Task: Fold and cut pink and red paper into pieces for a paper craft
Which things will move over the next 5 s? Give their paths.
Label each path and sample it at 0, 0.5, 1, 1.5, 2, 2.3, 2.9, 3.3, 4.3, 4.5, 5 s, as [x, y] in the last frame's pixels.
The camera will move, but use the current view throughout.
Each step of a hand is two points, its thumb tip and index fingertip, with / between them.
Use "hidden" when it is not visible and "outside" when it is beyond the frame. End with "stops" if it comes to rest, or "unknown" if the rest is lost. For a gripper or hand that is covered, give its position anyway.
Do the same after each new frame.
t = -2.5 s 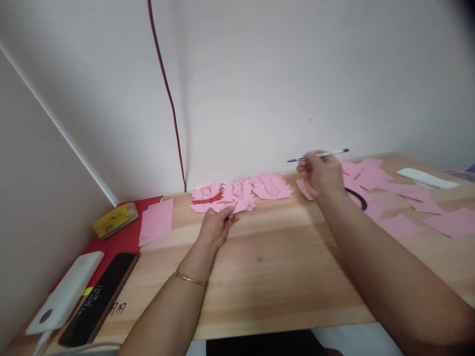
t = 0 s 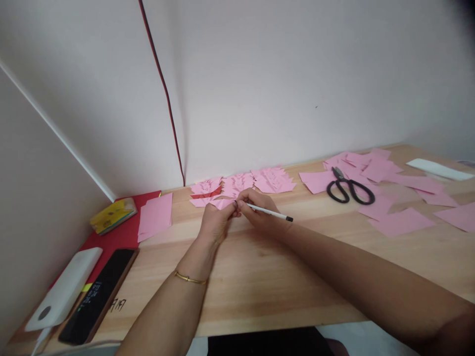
white pen with black tip: [264, 211] [267, 209] [266, 209] [265, 209] [265, 208] [265, 208] [298, 174] [343, 167] stops
pink jagged paper cutout with pen markings: [231, 203] [231, 202] [231, 202] [230, 202] [231, 202] [231, 202] [236, 200] [238, 200] stops
left hand: [241, 204]/[236, 206] [240, 202]/[235, 205] [239, 203]/[236, 204] [239, 203]/[235, 204] [239, 203]/[235, 205] [239, 203]/[236, 204] [237, 202]/[231, 207] [243, 204]/[236, 204] [229, 204]/[227, 190] [240, 211]/[244, 201] [239, 209]/[241, 200]
right hand: [240, 203]/[239, 206] [242, 201]/[242, 203] [241, 202]/[241, 205] [241, 202]/[240, 205] [241, 202]/[240, 206] [240, 202]/[240, 205] [277, 163]/[277, 177] [266, 171]/[265, 171] [251, 203]/[254, 197] [250, 202]/[254, 195] [246, 207]/[247, 207]

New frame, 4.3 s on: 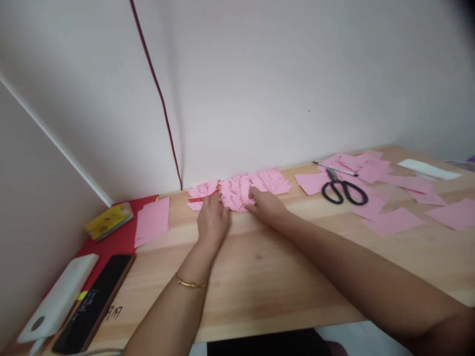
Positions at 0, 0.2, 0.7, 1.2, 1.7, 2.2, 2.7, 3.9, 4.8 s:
plain pink paper sheet: [153, 221] [153, 221] [153, 221] [153, 221] [163, 210] [177, 188] [242, 197] [241, 209] [237, 200]
left hand: [226, 207]/[224, 193] [237, 214]/[240, 204] [235, 212]/[238, 203] [178, 206]/[156, 207] [173, 214]/[170, 214] [169, 188]/[172, 193] [227, 201]/[232, 197] [217, 199]/[215, 201] [221, 197]/[222, 186]
right hand: [247, 205]/[251, 200] [247, 205]/[250, 198] [242, 210]/[244, 210] [245, 214]/[247, 215] [246, 215]/[245, 214] [246, 215]/[245, 215] [242, 197]/[239, 191] [248, 199]/[258, 202] [249, 186]/[246, 189]

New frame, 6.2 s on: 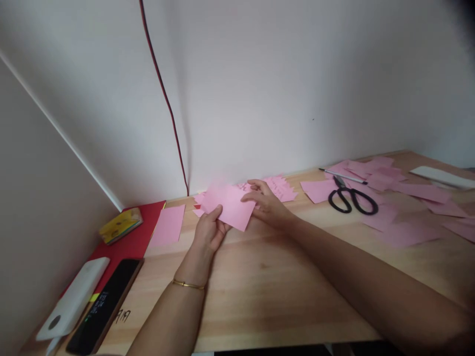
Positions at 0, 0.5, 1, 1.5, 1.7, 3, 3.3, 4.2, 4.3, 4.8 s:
plain pink paper sheet: [229, 205] [228, 196] [228, 200] [225, 202] [224, 201] stops
left hand: [223, 205]/[220, 196] [223, 202]/[228, 195] [231, 206]/[224, 193] [227, 205]/[221, 196] [226, 204]/[220, 196] [236, 209]/[234, 208] [235, 208]/[233, 207] [236, 209]/[234, 208] [237, 209]/[235, 208] [231, 206]/[229, 206]
right hand: [251, 209]/[244, 202] [249, 202]/[257, 208] [248, 206]/[249, 199] [248, 209]/[252, 215] [246, 211]/[251, 216] [245, 214]/[253, 220] [247, 214]/[252, 220] [245, 217]/[251, 219] [245, 216]/[253, 219] [247, 210]/[253, 217]

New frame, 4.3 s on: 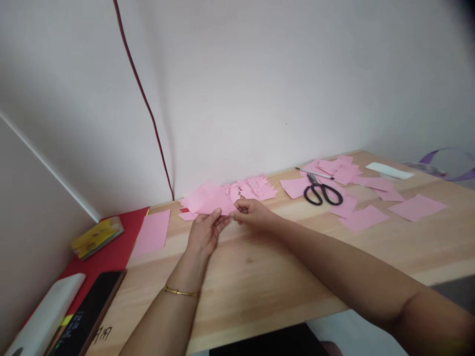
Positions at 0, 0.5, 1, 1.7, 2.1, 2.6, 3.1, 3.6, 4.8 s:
plain pink paper sheet: [209, 201] [208, 199] [214, 199] [209, 200] [214, 201] [217, 201] [221, 198] [222, 196] [214, 201]
left hand: [222, 209]/[220, 208] [216, 207]/[214, 207] [217, 206]/[216, 207] [205, 204]/[203, 205] [213, 205]/[210, 207] [216, 205]/[215, 206] [223, 207]/[220, 206] [213, 201]/[217, 203] [231, 211]/[229, 209]
right hand: [230, 215]/[238, 218] [231, 210]/[238, 216] [230, 216]/[238, 218] [233, 216]/[234, 215] [232, 207]/[236, 208] [235, 203]/[241, 209] [239, 198]/[245, 203] [239, 196]/[245, 202] [230, 211]/[237, 210]

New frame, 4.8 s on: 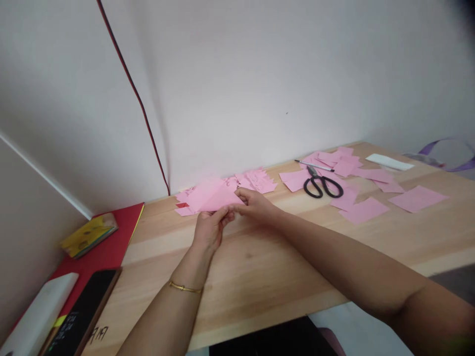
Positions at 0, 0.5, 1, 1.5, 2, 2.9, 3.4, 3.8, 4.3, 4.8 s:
plain pink paper sheet: [213, 196] [210, 197] [210, 192] [216, 194] [214, 193] [216, 195] [216, 195] [224, 202] [227, 204] [236, 222]
left hand: [231, 206]/[228, 204] [228, 207]/[225, 205] [202, 196]/[206, 201] [207, 197]/[212, 203] [216, 202]/[213, 211] [205, 198]/[202, 204] [210, 201]/[207, 204] [220, 207]/[218, 208] [214, 204]/[210, 211] [225, 228]/[224, 228]
right hand: [230, 206]/[237, 205] [229, 211]/[236, 216] [228, 210]/[233, 215] [232, 217]/[233, 219] [228, 214]/[231, 216] [232, 219]/[237, 223] [235, 221]/[242, 224] [233, 207]/[233, 207] [236, 202]/[240, 201] [241, 216]/[238, 215]

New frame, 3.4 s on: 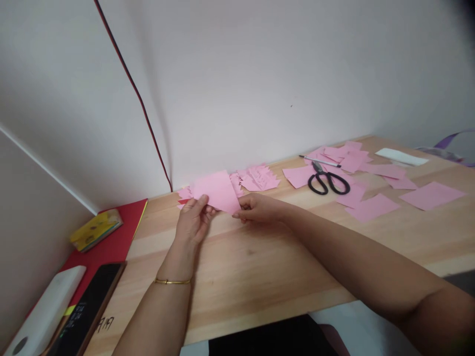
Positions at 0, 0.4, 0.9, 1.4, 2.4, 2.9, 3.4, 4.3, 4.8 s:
plain pink paper sheet: [217, 192] [225, 199] [228, 200] [236, 218] [238, 230] [237, 247] [237, 213] [230, 240] [224, 283]
left hand: [210, 197]/[207, 200] [221, 203]/[218, 205] [215, 201]/[210, 207] [225, 225]/[225, 225] [224, 231]/[220, 228] [228, 220]/[223, 223] [223, 216]/[225, 210] [213, 254]/[216, 242] [226, 247]/[228, 246]
right hand: [235, 218]/[243, 221] [233, 204]/[234, 203] [236, 199]/[240, 198] [241, 213]/[239, 212] [248, 217]/[244, 217] [241, 240]/[240, 239] [240, 209]/[234, 205] [247, 232]/[245, 237] [247, 264]/[243, 273]

